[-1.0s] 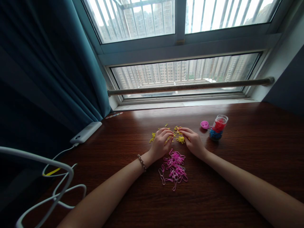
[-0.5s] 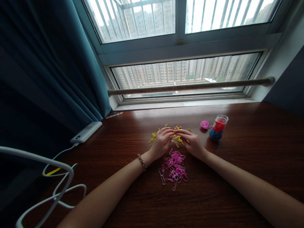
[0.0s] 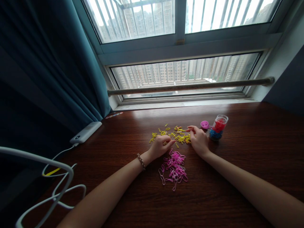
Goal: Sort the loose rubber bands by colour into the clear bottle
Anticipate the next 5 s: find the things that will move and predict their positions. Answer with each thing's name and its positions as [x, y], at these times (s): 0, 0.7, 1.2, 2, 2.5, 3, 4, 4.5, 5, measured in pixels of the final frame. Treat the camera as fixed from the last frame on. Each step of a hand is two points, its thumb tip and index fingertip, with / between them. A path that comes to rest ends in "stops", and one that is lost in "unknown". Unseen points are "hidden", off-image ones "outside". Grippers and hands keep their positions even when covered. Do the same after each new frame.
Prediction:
pile of yellow rubber bands: [172, 135] [172, 135] [172, 135] [182, 136] [182, 136] [180, 136] [173, 136] stops
left hand: [174, 141]/[169, 147] [176, 146]/[169, 149] [168, 134]/[166, 143] [174, 129]/[175, 123] [175, 128]/[175, 129] [165, 133]/[167, 133] [173, 145]/[173, 144] [177, 159]/[175, 160] [175, 149]/[180, 140]
right hand: [192, 132]/[188, 128] [191, 135]/[183, 131] [178, 147]/[170, 147] [194, 135]/[188, 130] [191, 130]/[189, 128] [189, 130]/[187, 127] [187, 130]/[185, 127] [188, 130]/[185, 129] [188, 131]/[185, 131]

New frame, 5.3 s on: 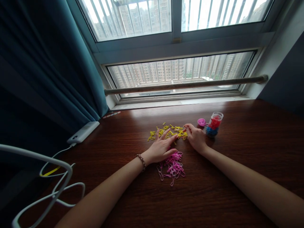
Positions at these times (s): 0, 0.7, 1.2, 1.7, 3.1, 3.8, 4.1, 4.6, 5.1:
left hand: [177, 151]/[180, 136] [170, 140]/[171, 136] [164, 133]/[167, 133] [157, 129]/[162, 131] [158, 130]/[159, 130] [159, 134]/[159, 128] [157, 131]/[157, 128] [161, 136]/[163, 133] [156, 131]/[158, 128]
right hand: [186, 128]/[184, 127] [184, 129]/[183, 128] [178, 134]/[178, 132] [175, 138]/[173, 138] [199, 119]/[198, 119] [184, 135]/[182, 132] [176, 131]/[173, 131] [180, 131]/[176, 132] [181, 124]/[181, 124]

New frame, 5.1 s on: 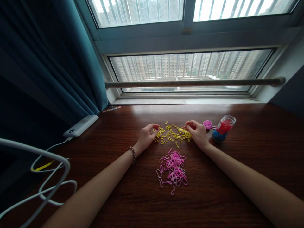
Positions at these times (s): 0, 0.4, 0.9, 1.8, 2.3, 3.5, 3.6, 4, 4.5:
left hand: [158, 131]/[160, 128] [160, 130]/[159, 127] [162, 132]/[164, 131] [172, 147]/[173, 150] [170, 142]/[176, 136] [167, 140]/[164, 148] [164, 135]/[162, 142] [161, 133]/[163, 129] [162, 137]/[165, 137]
right hand: [186, 125]/[185, 125] [186, 125]/[184, 125] [186, 124]/[184, 126] [182, 128]/[180, 127] [178, 131]/[176, 130] [185, 123]/[180, 124] [187, 122]/[181, 124] [182, 126]/[177, 128] [184, 125]/[179, 126]

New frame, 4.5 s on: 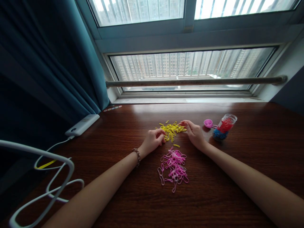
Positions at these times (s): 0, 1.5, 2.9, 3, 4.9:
left hand: [163, 135]/[166, 136] [164, 133]/[167, 133] [168, 140]/[172, 138] [168, 139]/[172, 137] unknown
right hand: [185, 124]/[180, 124] [175, 141]/[174, 140] [177, 137]/[173, 137] [175, 140]/[171, 141] [205, 180]/[204, 185]

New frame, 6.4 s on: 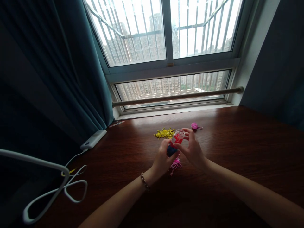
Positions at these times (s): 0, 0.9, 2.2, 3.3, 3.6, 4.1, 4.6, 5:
clear plastic bottle: [176, 142] [172, 143] [192, 150] [188, 159] [189, 157] [189, 157] [189, 156] [190, 154]
bunch of pink rubber bands: [176, 164] [176, 164] [175, 159] [177, 158] [177, 157] stops
left hand: [178, 151]/[175, 141] [174, 150]/[172, 139] [174, 158]/[173, 159] [176, 157]/[173, 156] [176, 155]/[176, 153] [176, 154]/[175, 154] [174, 152]/[174, 148] [174, 154]/[177, 153]
right hand: [176, 144]/[182, 132] [180, 143]/[179, 129] [190, 155]/[186, 144] [190, 165]/[182, 153] [189, 163]/[182, 151] [190, 164]/[182, 151] [189, 163]/[182, 150] [188, 160]/[183, 148]

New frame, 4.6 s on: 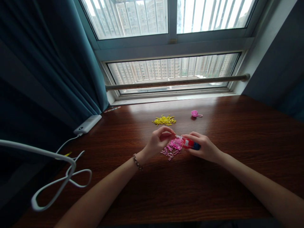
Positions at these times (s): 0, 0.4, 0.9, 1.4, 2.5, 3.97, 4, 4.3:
clear plastic bottle: [189, 143] [190, 140] [190, 141] [180, 139] [158, 132] [164, 140] [165, 140] [163, 137]
bunch of pink rubber bands: [176, 144] [178, 142] [177, 142] hidden [174, 135] [171, 148] stops
left hand: [174, 138]/[174, 135] [174, 141]/[177, 139] [174, 143]/[176, 131] [183, 149]/[179, 130] [154, 136]/[157, 128] [163, 144]/[166, 135] [163, 145]/[167, 136] [162, 142]/[163, 133]
right hand: [188, 149]/[182, 137] [187, 146]/[183, 134] [187, 147]/[183, 135] [180, 141]/[178, 132] [172, 131]/[172, 131] [171, 139]/[173, 133] [171, 139]/[172, 134] [168, 136]/[169, 132]

